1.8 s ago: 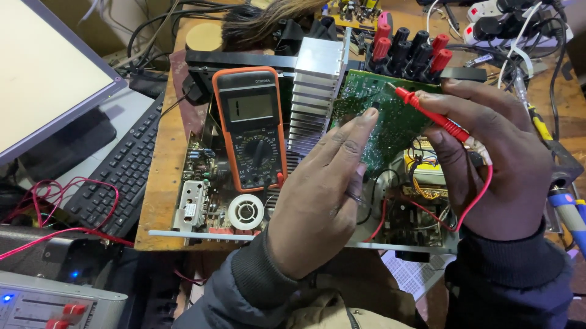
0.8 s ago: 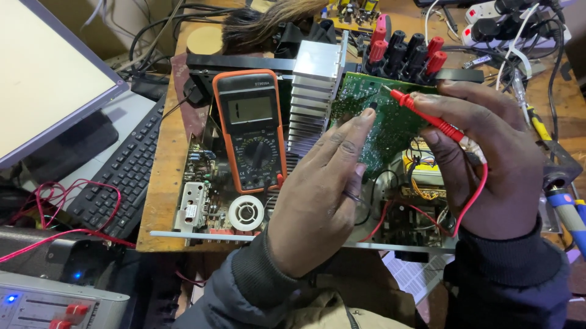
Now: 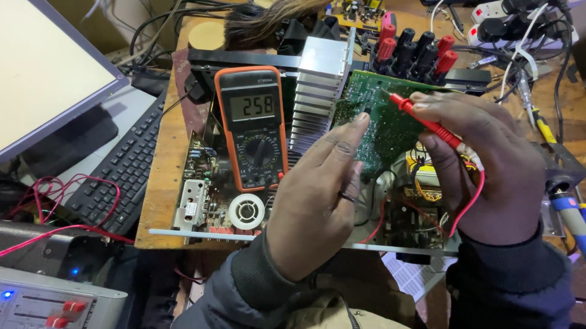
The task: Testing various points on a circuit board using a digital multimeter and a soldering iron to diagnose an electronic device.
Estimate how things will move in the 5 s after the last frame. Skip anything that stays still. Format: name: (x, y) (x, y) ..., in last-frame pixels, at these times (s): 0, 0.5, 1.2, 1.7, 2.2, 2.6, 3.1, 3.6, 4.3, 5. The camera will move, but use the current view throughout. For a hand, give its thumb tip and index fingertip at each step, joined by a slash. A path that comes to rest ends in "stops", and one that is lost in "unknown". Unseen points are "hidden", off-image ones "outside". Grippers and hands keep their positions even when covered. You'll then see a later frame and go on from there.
red multimeter test probe: (427, 121) (426, 121) (424, 121) (418, 126) (416, 128) stops
right hand: (424, 130)/(420, 111) (424, 127)/(418, 111) (424, 127)/(414, 110) (418, 135)/(408, 116) (419, 138)/(404, 120) (418, 139)/(405, 117) (416, 137)/(405, 116) (413, 136)/(404, 117) (415, 137)/(404, 117) (417, 140)/(401, 118)

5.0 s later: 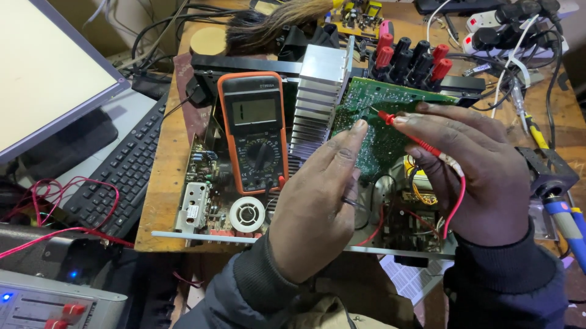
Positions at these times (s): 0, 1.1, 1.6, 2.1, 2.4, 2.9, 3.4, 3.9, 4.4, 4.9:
red multimeter test probe: (412, 135) (418, 136) (415, 137) (414, 139) (418, 138) (417, 138) (417, 137) (431, 140) (427, 139) (456, 143)
black multimeter test probe: (363, 119) (363, 122) (363, 124) (358, 131) (358, 128) (364, 127) (365, 126) (367, 131) (369, 135) (371, 135)
left hand: (351, 176)/(364, 122) (345, 180)/(362, 125) (344, 182)/(362, 127) (343, 183)/(364, 130) (341, 183)/(362, 125) (344, 182)/(366, 128) (343, 186)/(366, 127) (341, 193)/(369, 132) (349, 190)/(373, 135) (343, 201)/(374, 136)
right hand: (414, 145)/(398, 124) (417, 144)/(405, 126) (413, 146)/(401, 129) (413, 147)/(399, 130) (414, 147)/(409, 130) (415, 144)/(408, 130) (415, 145)/(408, 129) (431, 143)/(422, 131) (432, 146)/(421, 131) (456, 145)/(444, 139)

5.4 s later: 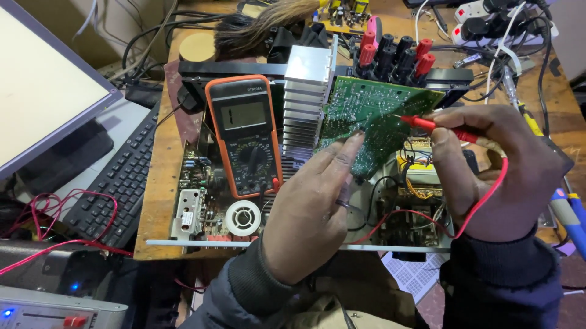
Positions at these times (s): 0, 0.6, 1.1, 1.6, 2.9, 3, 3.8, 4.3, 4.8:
red multimeter test probe: (440, 129) (467, 121) (492, 127) (480, 140) (460, 131) (459, 130) (460, 134) (445, 143) (451, 136)
black multimeter test probe: (355, 132) (362, 139) (372, 136) (370, 145) (367, 173) (366, 172) (364, 162) (365, 142) (371, 145)
left hand: (341, 184)/(359, 132) (348, 190)/(368, 136) (355, 190)/(377, 136) (353, 199)/(378, 141) (365, 204)/(382, 166) (365, 204)/(382, 167) (365, 198)/(378, 155) (362, 190)/(378, 136) (358, 200)/(385, 138)
right hand: (441, 125)/(441, 122) (471, 117)/(473, 116) (502, 136)/(495, 126) (463, 114)/(448, 107) (436, 116)/(446, 116) (434, 118)/(443, 117) (442, 116)/(445, 122) (420, 129)/(428, 132) (446, 119)/(446, 122)

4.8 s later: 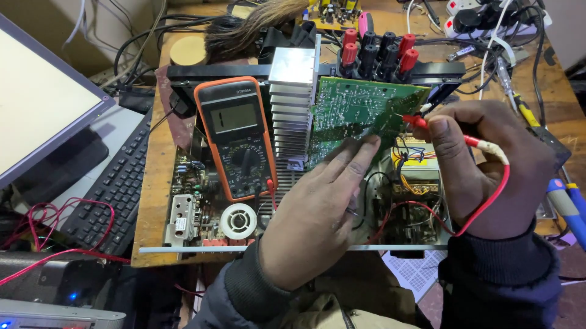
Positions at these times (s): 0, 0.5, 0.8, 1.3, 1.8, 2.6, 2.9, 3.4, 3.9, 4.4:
red multimeter test probe: (441, 131) (435, 132) (444, 129) (441, 126) (443, 129) (412, 135) (413, 136) (412, 135) (413, 139) (401, 129)
black multimeter test probe: (361, 143) (363, 139) (363, 139) (366, 135) (349, 144) stops
left hand: (351, 199)/(375, 135) (343, 202)/(377, 134) (344, 201)/(375, 132) (340, 211)/(369, 136) (335, 206)/(349, 142) (323, 200)/(343, 138) (326, 199)/(342, 138) (337, 186)/(344, 140) (334, 191)/(343, 138) (335, 191)/(343, 138)
right hand: (435, 114)/(436, 117) (420, 115)/(430, 129) (431, 110)/(440, 119) (434, 108)/(438, 119) (437, 111)/(430, 133) (412, 126)/(408, 132) (415, 126)/(408, 130) (414, 124)/(408, 131) (419, 131)/(413, 144) (401, 134)/(392, 122)

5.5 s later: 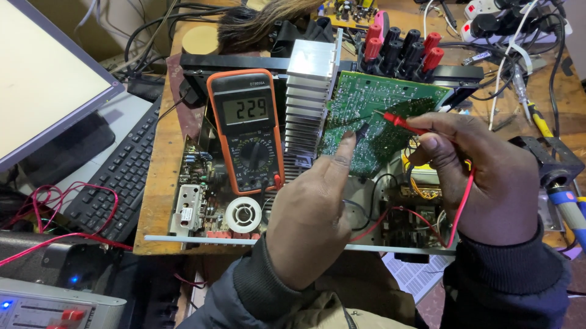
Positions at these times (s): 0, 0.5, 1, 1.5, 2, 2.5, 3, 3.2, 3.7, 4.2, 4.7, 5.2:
red multimeter test probe: (418, 132) (419, 132) (424, 149) (396, 178) (403, 170) (397, 152) (395, 151) (394, 151) (394, 153) (393, 153) stops
black multimeter test probe: (360, 134) (359, 134) (319, 159) (332, 153) (336, 156) stops
left hand: (337, 199)/(350, 134) (334, 203)/(350, 133) (299, 196)/(328, 148) (321, 201)/(346, 156) (314, 197)/(347, 158) (312, 199)/(349, 157) stops
right hand: (424, 134)/(413, 122) (426, 133)/(415, 122) (427, 152)/(412, 142) (411, 210)/(388, 181) (399, 176)/(396, 165) (413, 168)/(402, 148) (413, 167)/(402, 148) (413, 167)/(401, 148) (411, 172)/(399, 151) (410, 174)/(398, 154) (406, 178)/(396, 157) (406, 184)/(392, 161)

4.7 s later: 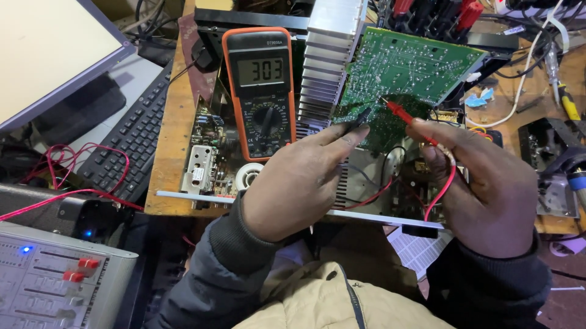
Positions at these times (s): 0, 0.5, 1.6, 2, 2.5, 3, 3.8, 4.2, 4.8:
red multimeter test probe: (413, 122) (411, 122) (426, 123) (424, 120) (417, 128) (426, 129) stops
right hand: (426, 148)/(418, 126) (426, 154)/(413, 129) (441, 143)/(429, 123) (439, 145)/(428, 125) (421, 161)/(415, 136) (435, 149)/(429, 131) (436, 148)/(426, 126) stops

